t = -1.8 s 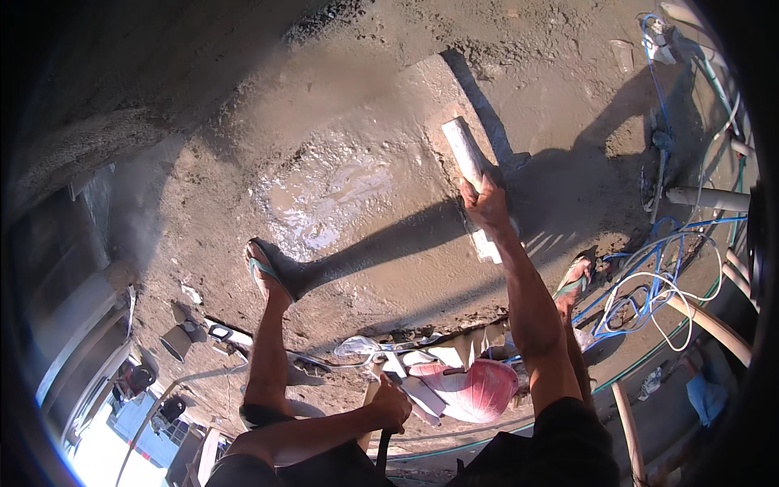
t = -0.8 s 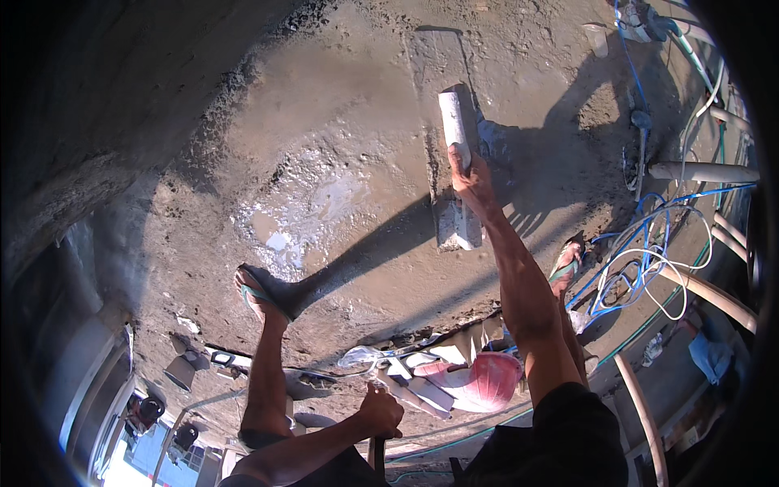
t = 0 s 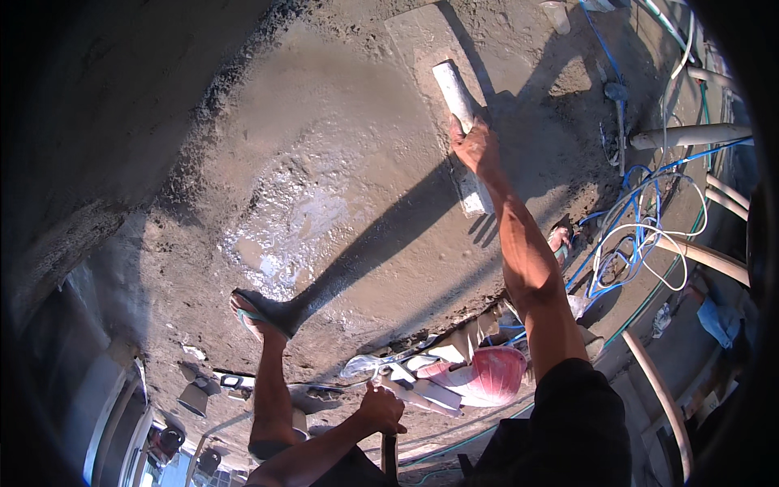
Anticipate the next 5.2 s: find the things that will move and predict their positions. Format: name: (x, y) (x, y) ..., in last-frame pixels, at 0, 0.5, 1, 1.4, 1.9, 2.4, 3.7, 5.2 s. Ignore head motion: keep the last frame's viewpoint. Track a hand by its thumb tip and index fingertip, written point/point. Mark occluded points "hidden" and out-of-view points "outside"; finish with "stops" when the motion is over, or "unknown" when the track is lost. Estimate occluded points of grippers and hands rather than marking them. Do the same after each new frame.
rectangular concrete float with white handle: (453, 102) (522, 154) (476, 147) (438, 168) (475, 171) (489, 116) (451, 106) (373, 191)
left hand: (406, 434)/(393, 409) (400, 431)/(389, 407) (392, 425)/(389, 399) (389, 426)/(385, 400) (397, 429)/(386, 400) (388, 431)/(378, 406) (389, 420)/(379, 388) (381, 461)/(377, 430)
right hand: (449, 122)/(467, 126) (513, 164)/(514, 174) (472, 164)/(467, 178) (445, 184)/(451, 185) (472, 192)/(469, 206) (483, 126)/(479, 140) (439, 125)/(445, 134) (367, 212)/(376, 215)

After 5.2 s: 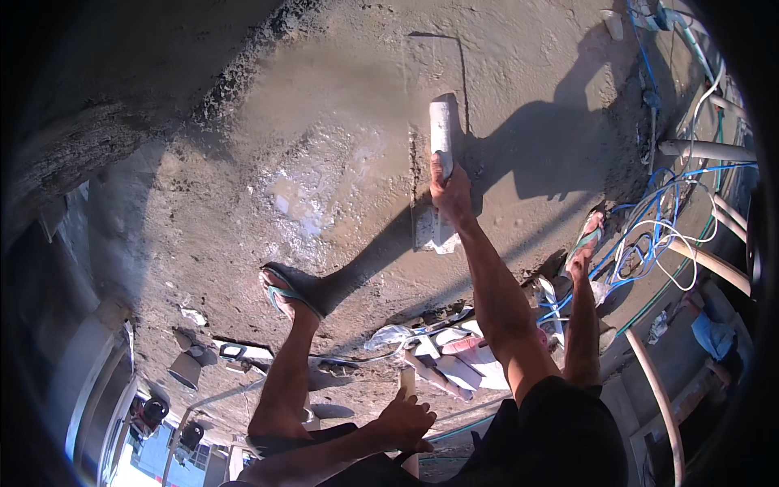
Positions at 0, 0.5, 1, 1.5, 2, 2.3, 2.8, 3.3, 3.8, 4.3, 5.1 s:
rectangular concrete float with white handle: (441, 140) (354, 181) (434, 131) (391, 160) (341, 243) (405, 172) (358, 210) (562, 125) (528, 157) (451, 223) (582, 108)
left hand: (424, 437)/(419, 403) (428, 435)/(422, 405) (440, 421)/(431, 394) (438, 421)/(430, 395) (438, 423)/(430, 394) (440, 416)/(432, 386) (445, 416)/(435, 383) (453, 393)/(436, 367) (594, 327)/(573, 290) (499, 186)/(460, 138) (530, 224)/(497, 185)
right hand: (434, 159)/(438, 166) (360, 201)/(376, 194) (441, 160)/(459, 147) (391, 183)/(406, 185) (353, 260)/(364, 241) (402, 201)/(421, 195) (372, 240)/(382, 216) (560, 144)/(563, 145) (533, 192)/(536, 174) (457, 253)/(459, 230) (588, 133)/(593, 130)

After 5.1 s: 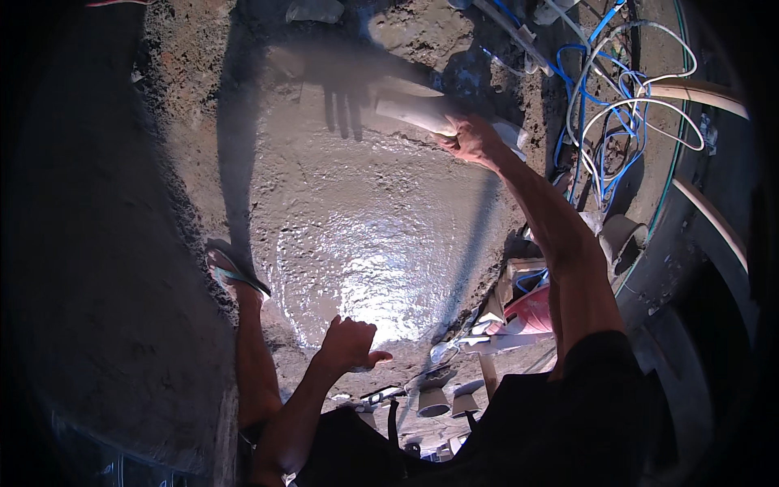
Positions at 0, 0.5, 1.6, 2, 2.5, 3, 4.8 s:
rectangular concrete float with white handle: (411, 114) (416, 165) (433, 195) (453, 224) (445, 256) (391, 135) (346, 170)
mallet with wooden handle: (506, 26) (506, 26) (511, 28) (507, 32) (265, 229) (264, 278) (320, 292)
left hand: (388, 359)/(365, 339) (304, 114)/(278, 95) (465, 16)/outside (470, 14)/(479, 1) (289, 244)/(269, 238) (280, 293)/(269, 287) (308, 306)/(298, 293)
right hand: (440, 135)/(445, 116) (436, 200)/(443, 178) (439, 235)/(446, 225) (454, 248)/(454, 246) (441, 263)/(436, 262) (378, 154)/(379, 160) (354, 210)/(368, 194)

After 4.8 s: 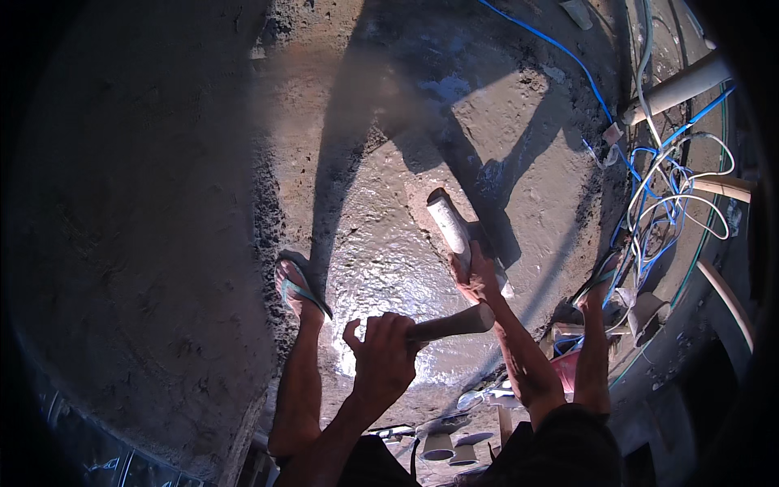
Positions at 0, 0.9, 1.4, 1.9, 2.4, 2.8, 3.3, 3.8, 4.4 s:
rectangular concrete float with white handle: (450, 219) (514, 208) (413, 152) (488, 215) (484, 217) (491, 220) (469, 196) (402, 181) (450, 178)
left hand: (418, 342)/(413, 328) (417, 346)/(413, 333) (404, 341)/(396, 328) (404, 337)/(398, 324) (410, 342)/(405, 327) (413, 348)/(410, 330) stops
right hand: (452, 258)/(465, 246) (505, 220)/(504, 226) (408, 177)/(422, 175) (486, 250)/(503, 236) (491, 255)/(511, 237) (495, 258)/(515, 239) (456, 216)/(465, 215) (406, 207)/(422, 197) (463, 203)/(475, 183)

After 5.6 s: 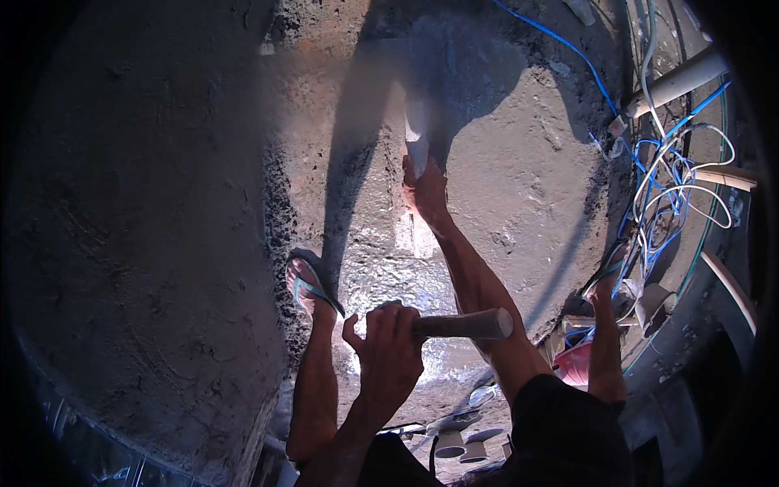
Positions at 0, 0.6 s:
rectangular concrete float with white handle: (416, 144) (463, 141)
right hand: (408, 160)/(422, 160) (465, 165)/(475, 153)

